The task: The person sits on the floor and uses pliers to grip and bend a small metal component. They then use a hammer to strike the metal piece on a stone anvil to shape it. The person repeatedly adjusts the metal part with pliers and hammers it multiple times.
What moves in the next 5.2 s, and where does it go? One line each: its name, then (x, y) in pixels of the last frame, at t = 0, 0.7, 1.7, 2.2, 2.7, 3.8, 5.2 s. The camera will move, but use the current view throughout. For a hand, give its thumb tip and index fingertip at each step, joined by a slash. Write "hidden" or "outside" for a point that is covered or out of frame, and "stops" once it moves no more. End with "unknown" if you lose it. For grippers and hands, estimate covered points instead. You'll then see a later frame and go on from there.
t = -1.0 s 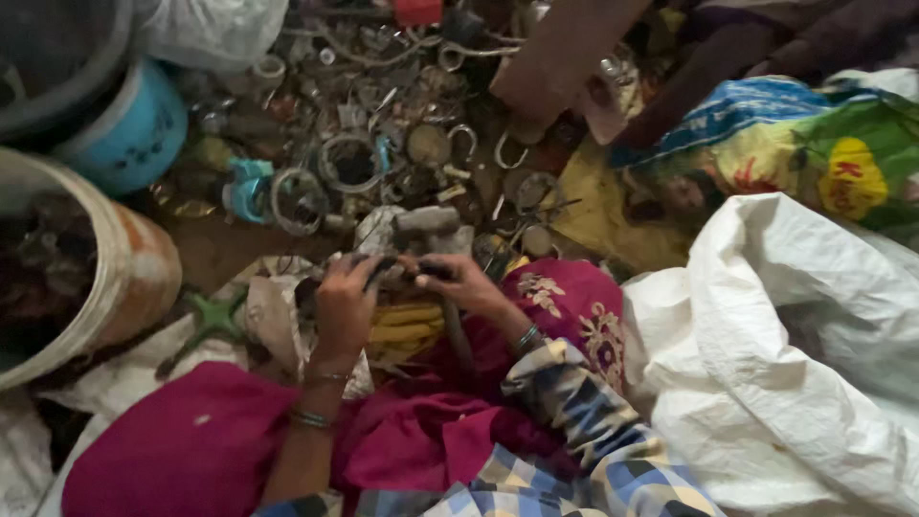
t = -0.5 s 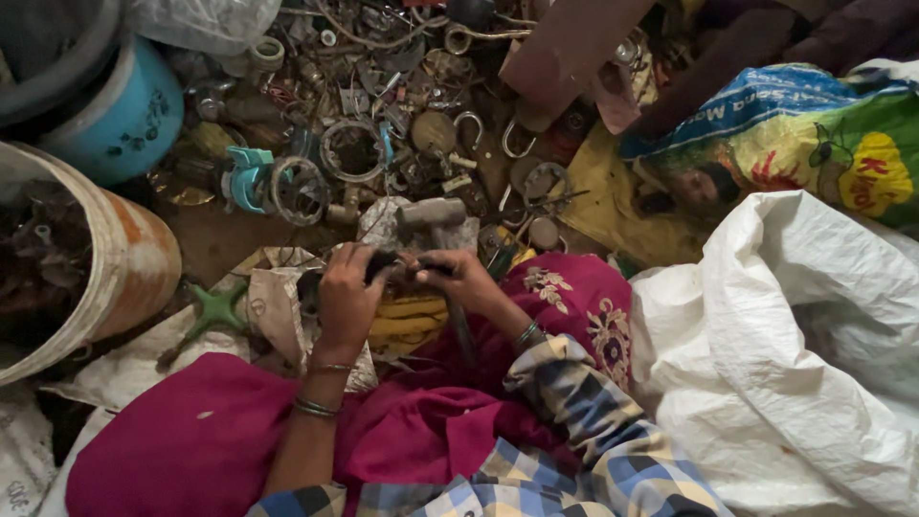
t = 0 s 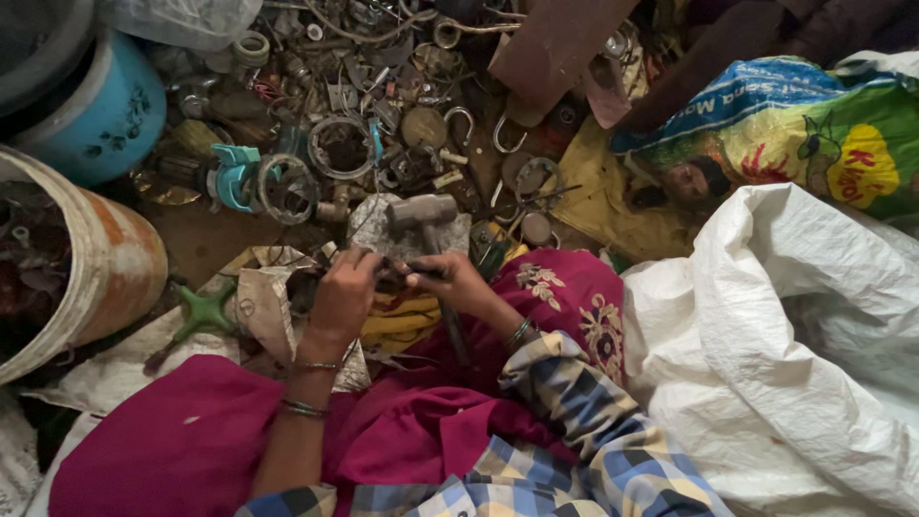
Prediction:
dark-handled pliers: (382, 269) (358, 261) (401, 272) (415, 271) (413, 281) (372, 257) (431, 309)
small metal component with copper: (406, 269) (382, 252) (417, 246) (434, 238) (433, 243) (389, 230) (467, 291)
left hand: (375, 274)/(376, 256) (361, 255)/(370, 251) (407, 284)/(409, 269) (412, 281)/(411, 268) (413, 286)/(406, 277) (384, 264)/(377, 248) (430, 324)/(432, 300)
right hand: (409, 283)/(402, 269) (401, 286)/(393, 276) (425, 247)/(413, 236) (434, 238)/(422, 230) (431, 241)/(424, 234) (432, 272)/(429, 251) (464, 289)/(462, 262)

